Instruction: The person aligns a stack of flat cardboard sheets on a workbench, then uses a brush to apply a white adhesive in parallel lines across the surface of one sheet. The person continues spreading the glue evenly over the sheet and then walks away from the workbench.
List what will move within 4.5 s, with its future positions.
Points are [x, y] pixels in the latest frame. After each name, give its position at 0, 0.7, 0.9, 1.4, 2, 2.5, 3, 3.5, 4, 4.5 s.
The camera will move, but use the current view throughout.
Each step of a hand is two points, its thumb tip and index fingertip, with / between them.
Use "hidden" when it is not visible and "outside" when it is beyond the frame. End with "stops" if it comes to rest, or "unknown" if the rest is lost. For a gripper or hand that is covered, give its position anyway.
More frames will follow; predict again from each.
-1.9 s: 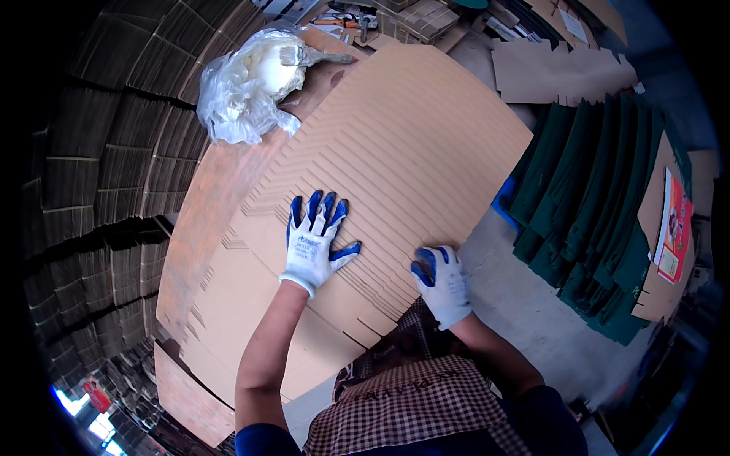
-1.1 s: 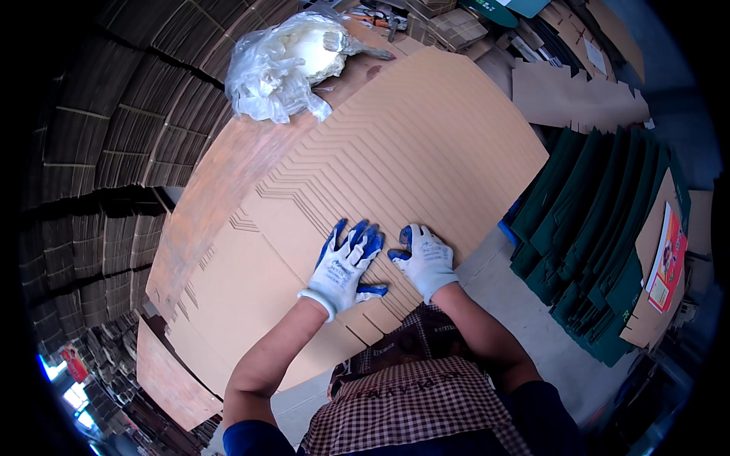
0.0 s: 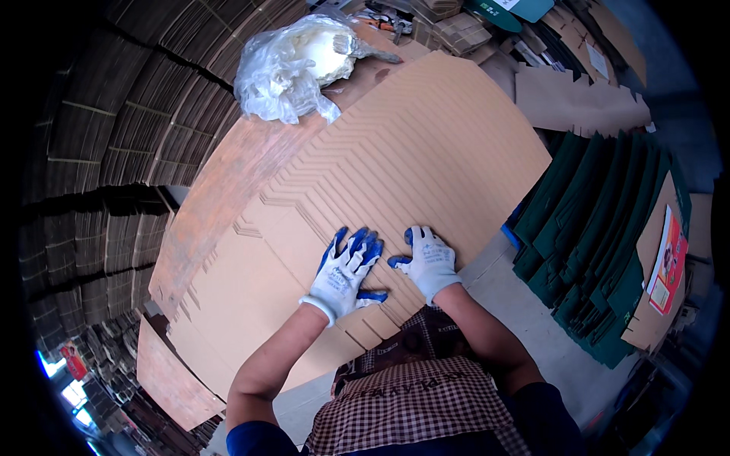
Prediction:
fanned stack of brown cardboard sheets: [358, 219] [357, 218] [358, 219] [354, 222] [351, 222] [343, 228] [340, 230] stops
left hand: [386, 299]/[382, 243] [391, 290]/[383, 235] [389, 291]/[382, 236] [384, 293]/[373, 236] [376, 294]/[368, 241] [335, 276]/[314, 235] [344, 275]/[327, 236] [344, 275]/[324, 236] [343, 271]/[321, 232] [339, 271]/[319, 233]
right hand: [393, 261]/[409, 237] [397, 252]/[414, 234] [397, 252]/[413, 234] [394, 255]/[409, 237] [383, 264]/[397, 244] [359, 270]/[371, 249] [355, 270]/[365, 249] stops

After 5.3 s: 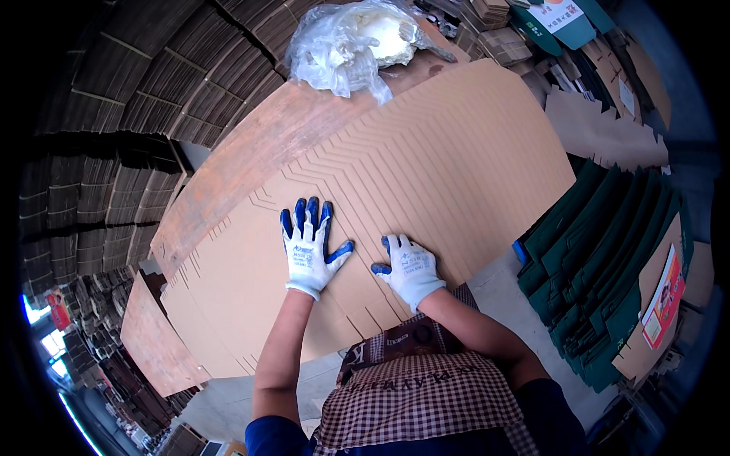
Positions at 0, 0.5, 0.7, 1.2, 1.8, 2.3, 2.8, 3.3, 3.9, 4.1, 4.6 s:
glue brush: [425, 41] [425, 41] [425, 41] [425, 41] [425, 41] [422, 46] [389, 24] [387, 25] [414, 26] [429, 19] [491, 129]
right hand: [374, 267]/[387, 243] [374, 268]/[387, 244] [373, 267]/[387, 243] [372, 266]/[384, 243] [426, 140]/[418, 142] [426, 49]/[419, 53] [376, 38]/[384, 33] [376, 37]/[385, 29] [421, 19]/[416, 25] [434, 17]/[430, 23] [488, 147]/[489, 131]

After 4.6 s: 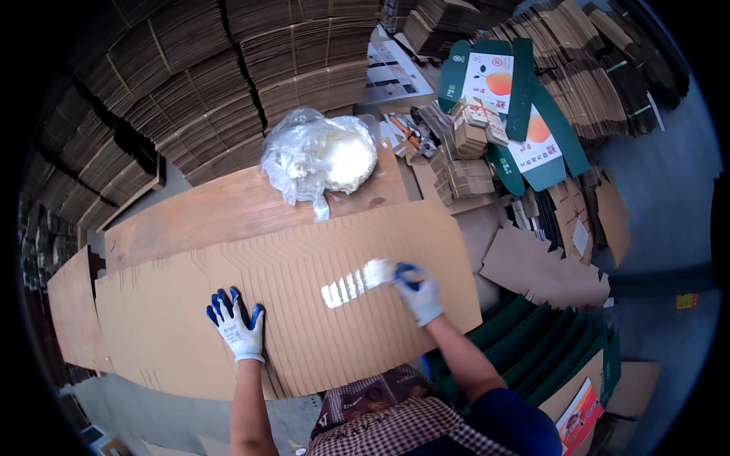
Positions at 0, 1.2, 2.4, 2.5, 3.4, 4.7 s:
glue brush: [391, 275] [472, 274] [459, 280] [470, 273] [498, 271] [475, 227]
left hand: [257, 309]/[232, 288] [304, 333]/[296, 307] [403, 355]/[409, 333] [402, 355]/[409, 332] [404, 355]/[411, 333] [346, 252]/[358, 238]
right hand: [398, 282]/[405, 267] [456, 286]/[465, 272] [419, 299]/[429, 281] [431, 287]/[440, 270] [472, 277]/[482, 273] [447, 234]/[459, 233]

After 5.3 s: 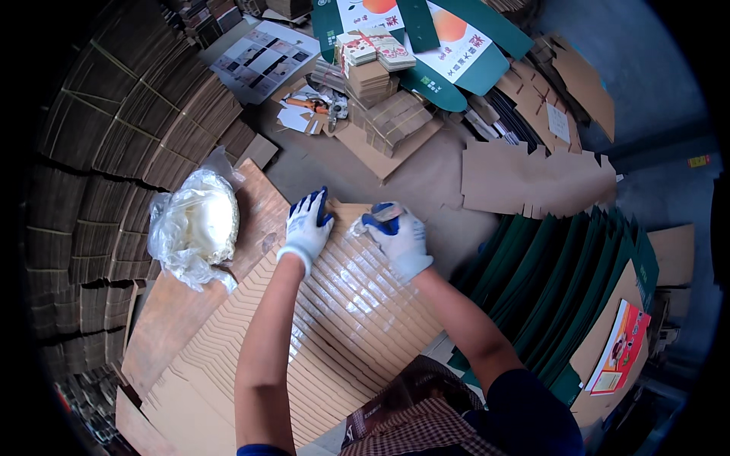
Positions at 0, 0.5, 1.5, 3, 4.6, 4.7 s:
glue brush: [374, 218] [404, 222] [419, 243] [392, 294] [258, 364] [252, 360]
left hand: [329, 219]/[323, 192] [327, 212]/[328, 197] [325, 209]/[327, 197] [351, 381]/[342, 371] [230, 391]/[219, 385] [229, 392]/[218, 385]
right hand: [368, 222]/[380, 210] [396, 226]/[406, 214] [412, 247]/[421, 236] [394, 313]/[389, 299] [265, 372]/[257, 356] [257, 365]/[249, 350]

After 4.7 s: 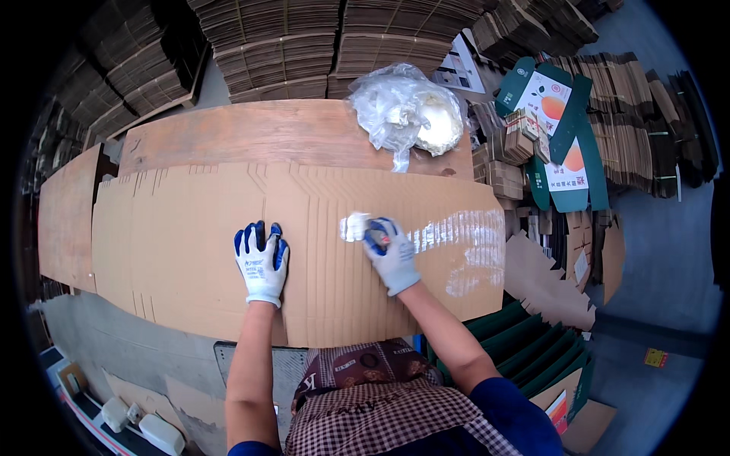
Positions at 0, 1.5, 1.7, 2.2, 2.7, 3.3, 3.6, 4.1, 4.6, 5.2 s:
glue brush: [368, 231] [388, 262] [434, 244] [332, 210] [323, 238] [325, 289] [322, 309] [372, 299] [418, 305] [440, 260]
right hand: [368, 240]/[378, 222] [389, 277]/[391, 259] [416, 253]/[425, 236] [329, 218]/[339, 201] [320, 247]/[328, 230] [317, 297]/[321, 280] [316, 317]/[319, 297] [369, 308]/[378, 291] [418, 321]/[418, 306] [435, 272]/[439, 256]

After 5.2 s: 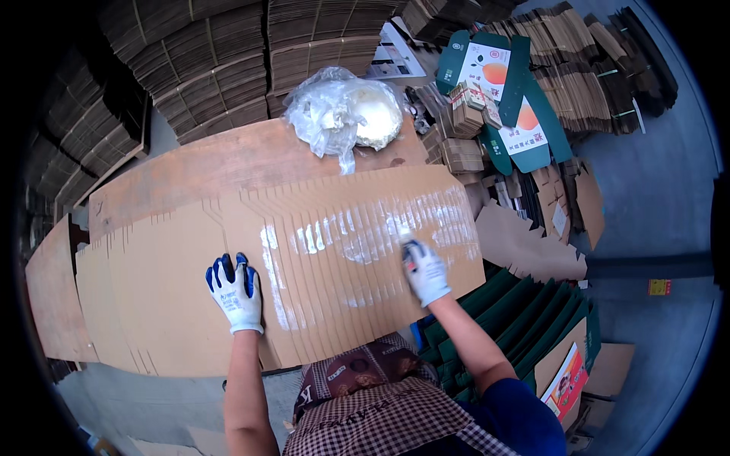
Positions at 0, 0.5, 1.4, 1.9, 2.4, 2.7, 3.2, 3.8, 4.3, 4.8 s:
glue brush: [408, 250] [391, 115] [382, 194] [309, 307] [303, 280] [356, 245] [290, 233] [284, 230] [289, 264] [297, 302]
right hand: [406, 262]/[406, 246] [382, 116]/[398, 112] [393, 181]/[390, 183] [326, 320]/[313, 301] [322, 296]/[309, 278] [348, 254]/[354, 237] [284, 241]/[290, 227] [278, 237]/[285, 224] [280, 270]/[285, 255] [289, 308]/[294, 293]

